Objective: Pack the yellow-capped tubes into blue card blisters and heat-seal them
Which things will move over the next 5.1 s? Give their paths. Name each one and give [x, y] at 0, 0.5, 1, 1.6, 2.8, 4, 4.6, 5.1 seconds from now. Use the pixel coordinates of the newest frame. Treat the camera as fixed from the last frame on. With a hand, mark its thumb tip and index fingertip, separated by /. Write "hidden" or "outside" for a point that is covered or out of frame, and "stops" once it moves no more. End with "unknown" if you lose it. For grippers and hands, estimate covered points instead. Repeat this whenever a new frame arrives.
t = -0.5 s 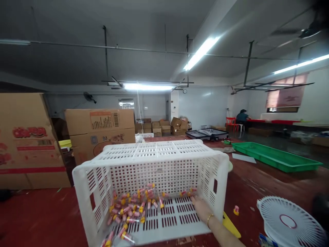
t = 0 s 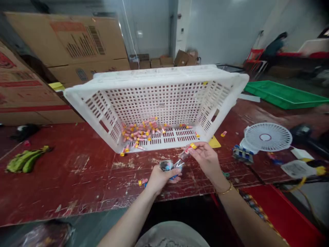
stack of blue printed sleeves: [170, 169] [171, 171] [174, 174] [176, 172] [206, 195] [203, 197] stops
yellow-capped pink tube: [187, 151] [187, 158] [182, 164] [188, 173] outside outside outside outside
left hand: [182, 168]/[179, 169] [182, 172]/[179, 171] [183, 169]/[184, 169] [188, 173]/[188, 176] [219, 197]/[215, 192] [215, 198]/[211, 194] stops
right hand: [191, 150]/[195, 146] [190, 159]/[192, 155] [186, 160]/[186, 160] [180, 185]/[188, 168] outside outside outside outside

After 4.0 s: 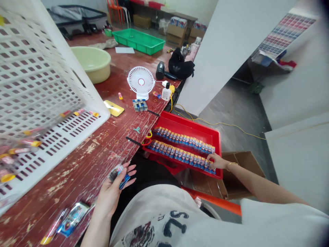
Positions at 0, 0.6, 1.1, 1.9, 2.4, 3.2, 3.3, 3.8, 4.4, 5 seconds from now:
stack of blue printed sleeves: [120, 176] [121, 176] [121, 177] [121, 177] [121, 177] [52, 216] [40, 217] [61, 197] [67, 200] [74, 196]
yellow-capped pink tube: hidden hidden hidden hidden hidden hidden [63, 120] [47, 168] [65, 185] [80, 186]
yellow-capped pink tube: [93, 114] [93, 114] [93, 114] [93, 114] [93, 114] [93, 114] [93, 114] [93, 114] [91, 152] [113, 151]
left hand: [127, 168]/[129, 164] [128, 168]/[129, 164] [128, 169]/[130, 164] [127, 168]/[130, 164] [126, 169]/[129, 165] [51, 204]/[72, 196] [40, 205]/[62, 195] [67, 186]/[79, 183] [75, 188]/[86, 183] [74, 183]/[87, 176]
right hand: [211, 168]/[208, 161] [207, 162]/[210, 163] [208, 159]/[211, 162] [210, 167]/[210, 153] [206, 171]/[207, 152] [64, 123]/[63, 120] [65, 120]/[62, 120] [57, 168]/[52, 158] [64, 184]/[69, 178] [93, 181]/[82, 158]

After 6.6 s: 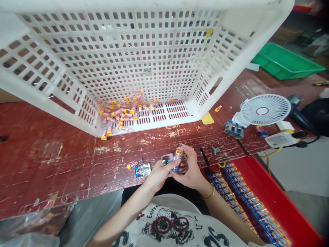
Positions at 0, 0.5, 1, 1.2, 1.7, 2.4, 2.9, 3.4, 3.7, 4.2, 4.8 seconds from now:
stack of blue printed sleeves: [167, 161] [167, 160] [167, 161] [170, 160] [192, 172] [196, 176] [176, 166] [162, 164] [164, 165] [167, 163] [169, 163]
yellow-capped pink tube: [177, 159] [178, 160] [177, 160] [180, 159] outside outside hidden hidden hidden hidden hidden
yellow-capped pink tube: [187, 145] [187, 145] [187, 145] [187, 145] [187, 145] [187, 145] [187, 145] [188, 145] [182, 150] [175, 161] [182, 163]
left hand: [179, 160]/[181, 157] [180, 160]/[181, 156] [180, 161]/[180, 157] [182, 159]/[182, 157] [203, 173]/[200, 167] [206, 176]/[203, 170] [186, 167]/[183, 164] [173, 165]/[169, 163] [178, 170]/[172, 166] [179, 158]/[181, 159] [183, 160]/[185, 162]
right hand: [173, 170]/[183, 146] [173, 171]/[182, 147] [173, 171]/[182, 147] [175, 171]/[182, 147] outside outside [215, 175]/[215, 168] [189, 149]/[187, 143] [186, 154]/[189, 147] [175, 173]/[176, 154] [175, 174]/[183, 156]

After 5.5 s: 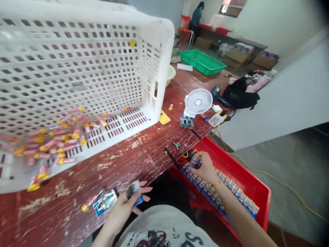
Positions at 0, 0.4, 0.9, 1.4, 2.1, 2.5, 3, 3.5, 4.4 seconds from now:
stack of blue printed sleeves: [135, 192] [136, 188] [123, 190] [87, 205] [108, 188] [109, 183] [109, 183] [125, 181] [122, 182]
yellow-capped pink tube: [195, 161] [195, 154] hidden hidden hidden hidden hidden hidden hidden
yellow-capped pink tube: hidden hidden [90, 126] [88, 128] [68, 195] [97, 188] [99, 190] [191, 162] hidden
left hand: [144, 187]/[146, 182] [145, 181]/[146, 177] [131, 184]/[134, 186] [93, 194]/[104, 191] [119, 183]/[121, 180] [115, 169]/[127, 169] [121, 176]/[127, 174] [130, 177]/[134, 176] [126, 177]/[130, 176]
right hand: [189, 166]/[196, 156] [190, 156]/[197, 150] [160, 149]/[161, 145] [95, 125]/[99, 122] [109, 171]/[113, 165] [119, 196]/[121, 165] [121, 194]/[123, 168] [187, 167]/[196, 156] [155, 145]/[154, 142]

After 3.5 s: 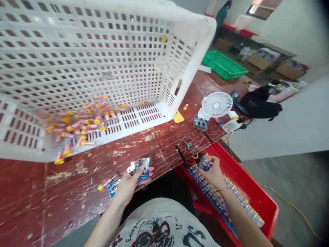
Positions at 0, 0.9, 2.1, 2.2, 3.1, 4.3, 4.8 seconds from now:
stack of blue printed sleeves: [141, 169] [139, 169] [131, 169] [131, 170] [134, 168] [139, 167] [147, 170]
yellow-capped pink tube: [144, 103] [144, 103] [143, 148] [144, 149] [144, 163] [153, 162] [213, 168]
left hand: [146, 166]/[148, 166] [144, 164]/[145, 165] [142, 167]/[141, 165] [143, 166]/[142, 166] [143, 159]/[145, 155] [152, 163]/[153, 161] [157, 167]/[156, 164]
right hand: [197, 166]/[208, 157] [169, 140]/[169, 137] [138, 152]/[144, 142] [139, 151]/[145, 144] [138, 183]/[142, 157] [147, 177]/[153, 157] [204, 169]/[216, 164]

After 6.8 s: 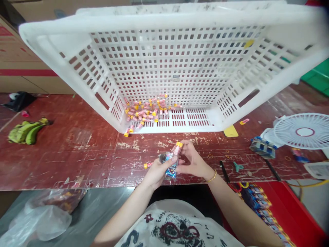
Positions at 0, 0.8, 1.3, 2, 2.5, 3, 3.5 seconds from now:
stack of blue printed sleeves: [168, 164] [172, 160] [178, 167] [178, 163] [135, 166] [153, 163] [159, 164]
yellow-capped pink tube: [176, 152] [182, 161] [267, 197] hidden hidden hidden hidden
yellow-capped pink tube: hidden hidden hidden hidden [131, 129] [170, 140] [175, 144]
left hand: [178, 158]/[179, 157] [185, 159]/[186, 157] [189, 168]/[186, 166] [189, 165]/[185, 164] [143, 161]/[145, 163] [165, 164]/[162, 165] [168, 161]/[169, 164]
right hand: [175, 170]/[178, 147] [175, 173]/[182, 153] [254, 194]/[279, 196] [243, 179]/[254, 175] [138, 130]/[133, 130] [170, 143]/[168, 136] [175, 144]/[180, 139]

